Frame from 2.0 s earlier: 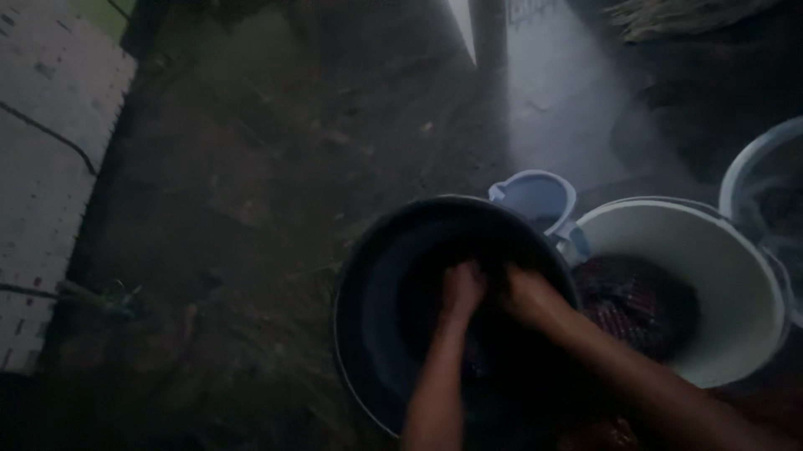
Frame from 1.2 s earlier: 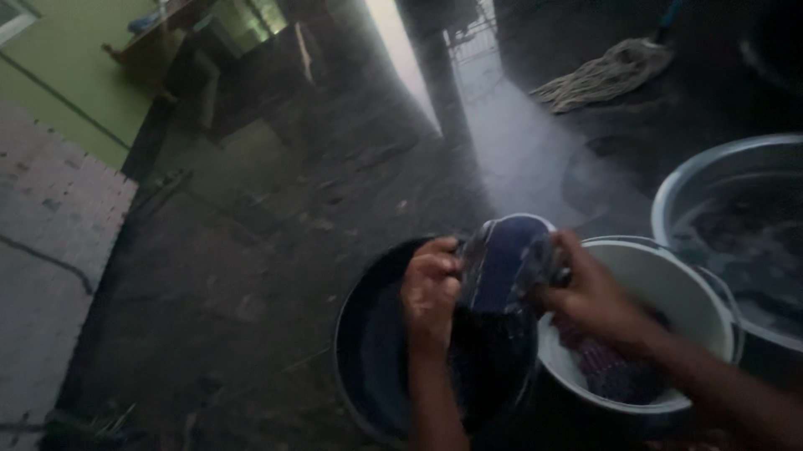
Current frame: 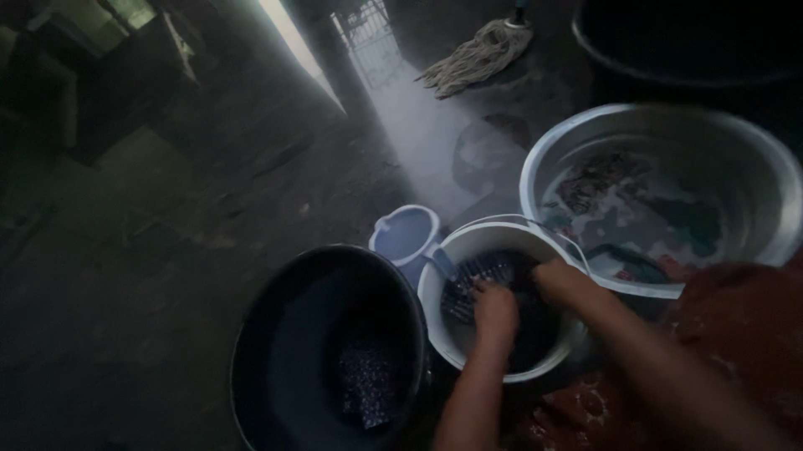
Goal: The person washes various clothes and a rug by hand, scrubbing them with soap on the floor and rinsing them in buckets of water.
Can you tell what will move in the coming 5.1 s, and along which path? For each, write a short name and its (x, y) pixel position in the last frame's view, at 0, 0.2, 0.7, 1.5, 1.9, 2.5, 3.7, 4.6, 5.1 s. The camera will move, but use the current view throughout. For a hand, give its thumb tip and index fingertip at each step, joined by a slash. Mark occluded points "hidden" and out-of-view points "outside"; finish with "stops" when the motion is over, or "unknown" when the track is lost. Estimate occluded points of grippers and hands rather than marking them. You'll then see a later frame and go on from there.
dark blue patterned cloth: (487, 283) (493, 289) (468, 303) stops
green rug with red border: (665, 241) (665, 241) (665, 241) (672, 257) outside outside (768, 229) (740, 242) (701, 234)
left hand: (504, 298)/(488, 282) (506, 312)/(501, 310) (554, 228)/(552, 234) (610, 283)/(605, 278) (629, 206)/(636, 190) (688, 237)/(665, 171) (637, 242)/(626, 236) (641, 249)/(620, 241) (638, 274)/(640, 252)
right hand: (543, 290)/(542, 288) (545, 294)/(543, 294) (570, 234)/(570, 228) (643, 285)/(641, 281) (712, 198)/(692, 187) (711, 192)/(710, 190) (689, 253)/(674, 230) (677, 253)/(671, 246) (652, 275)/(672, 272)

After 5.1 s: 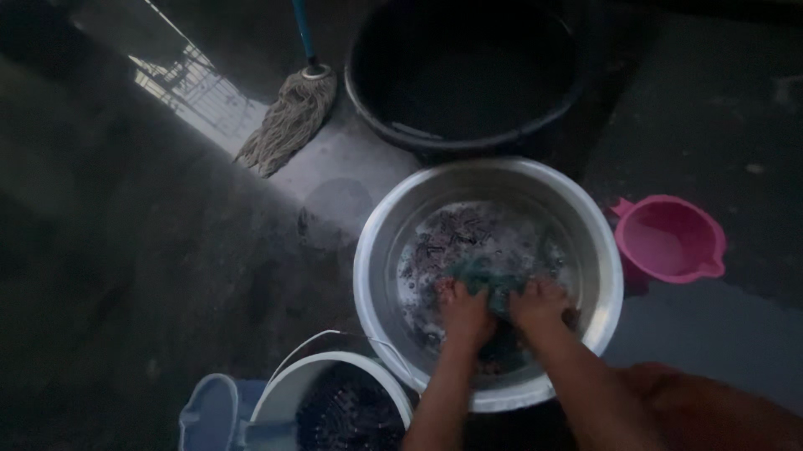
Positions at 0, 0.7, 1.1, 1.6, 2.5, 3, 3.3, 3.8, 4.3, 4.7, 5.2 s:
green rug with red border: (499, 307) (498, 328) (493, 293) (461, 298) (499, 298) (464, 283) (465, 257) (500, 303) (507, 299) (485, 283) (504, 276)
left hand: (490, 311)/(486, 286) (478, 314)/(482, 296) (435, 249)/(444, 217) (438, 242)/(440, 210) (485, 298)/(481, 295) (429, 257)/(424, 234) (415, 221)/(402, 200) (498, 307)/(479, 301) (488, 309)/(476, 307) (464, 259)/(448, 247) (488, 295)/(464, 256)
right hand: (509, 296)/(527, 283) (510, 285)/(518, 286) (610, 112)/(597, 111) (475, 279)/(460, 258) (516, 259)/(523, 259) (486, 223)/(494, 234) (486, 176)/(484, 182) (500, 294)/(501, 261) (500, 288)/(510, 256) (487, 268)/(493, 236) (514, 302)/(503, 267)

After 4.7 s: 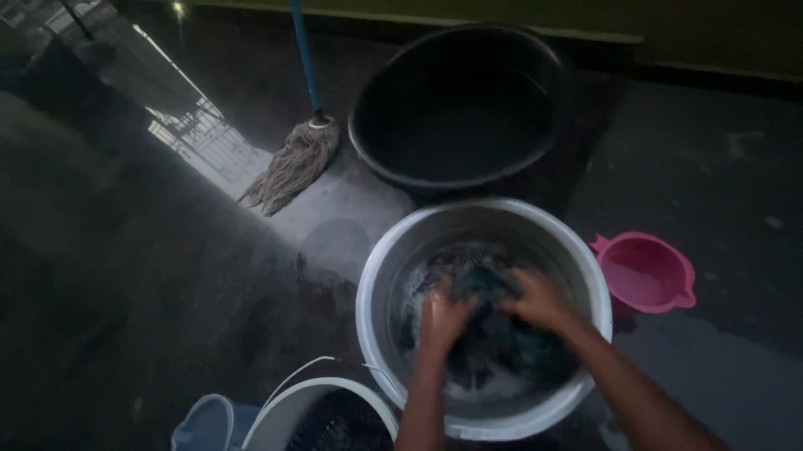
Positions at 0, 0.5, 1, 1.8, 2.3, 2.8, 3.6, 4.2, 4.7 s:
green rug with red border: (496, 319) (514, 313) (498, 335) (672, 227) outside outside outside outside outside
left hand: (475, 296)/(459, 285) (499, 332)/(474, 294) (473, 344)/(472, 338) (644, 220)/(628, 193) outside/(767, 337) outside/(731, 361) outside (660, 436)/(646, 417) (714, 410)/(685, 393)
right hand: (497, 305)/(501, 275) (525, 339)/(512, 304) (507, 323)/(503, 305) (712, 247)/(716, 189) outside outside outside outside (777, 390)/(789, 367)

